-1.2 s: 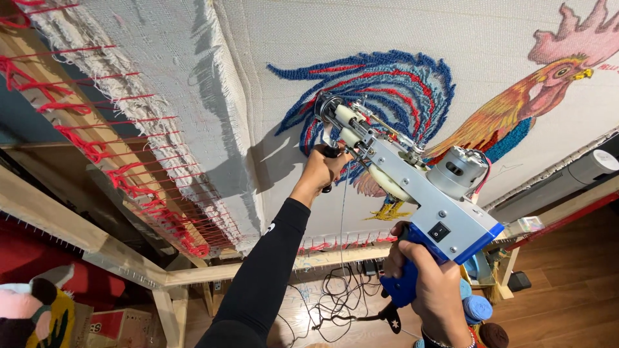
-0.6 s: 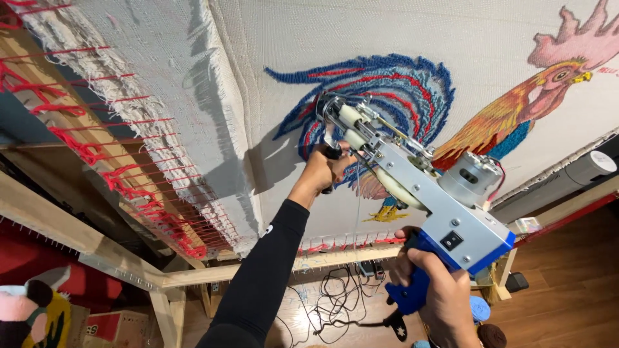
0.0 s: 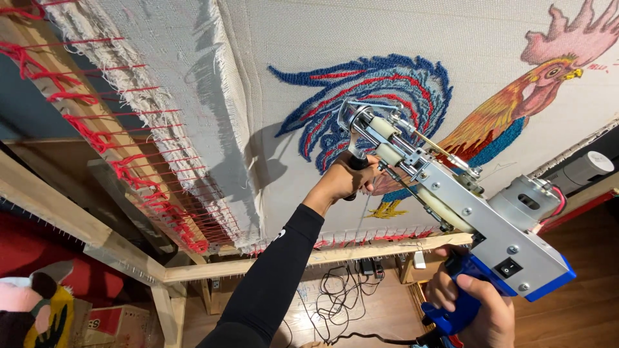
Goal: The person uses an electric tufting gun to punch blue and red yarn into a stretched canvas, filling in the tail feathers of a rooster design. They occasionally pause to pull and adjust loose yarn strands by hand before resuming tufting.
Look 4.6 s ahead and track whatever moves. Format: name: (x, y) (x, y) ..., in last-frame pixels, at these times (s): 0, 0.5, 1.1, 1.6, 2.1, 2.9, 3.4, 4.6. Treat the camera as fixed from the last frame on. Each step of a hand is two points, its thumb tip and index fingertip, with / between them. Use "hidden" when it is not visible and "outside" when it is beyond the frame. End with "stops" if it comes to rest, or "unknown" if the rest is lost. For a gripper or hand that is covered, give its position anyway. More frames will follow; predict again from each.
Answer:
blue and silver tufting gun: (464, 213) (457, 214) (445, 213) (429, 214) (413, 211) stops
left hand: (377, 168)/(381, 162) (373, 170)/(376, 170) (361, 174)/(363, 171) (345, 180)/(347, 180) (339, 181)/(340, 182) (336, 178)/(338, 179) stops
right hand: (465, 280)/(440, 250) (458, 280)/(434, 254) (446, 279)/(424, 255) (427, 277)/(407, 253) (411, 273)/(394, 253) (411, 278)/(393, 256) stops

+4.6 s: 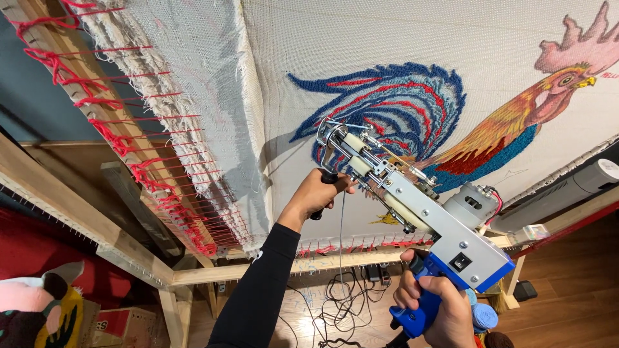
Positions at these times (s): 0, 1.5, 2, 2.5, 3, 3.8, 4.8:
blue and silver tufting gun: (429, 217) (405, 191) (414, 192) (416, 191) (414, 194) (433, 199) (484, 227)
left hand: (350, 178)/(352, 184) (334, 156)/(333, 161) (336, 159)/(336, 166) (337, 157)/(337, 167) (341, 157)/(341, 164) (359, 164)/(355, 148) (319, 124)/(310, 121)
right hand: (427, 281)/(407, 255) (391, 241)/(379, 235) (403, 247)/(387, 240) (403, 247)/(388, 240) (399, 250)/(385, 237) (427, 261)/(405, 238) (485, 295)/(456, 265)

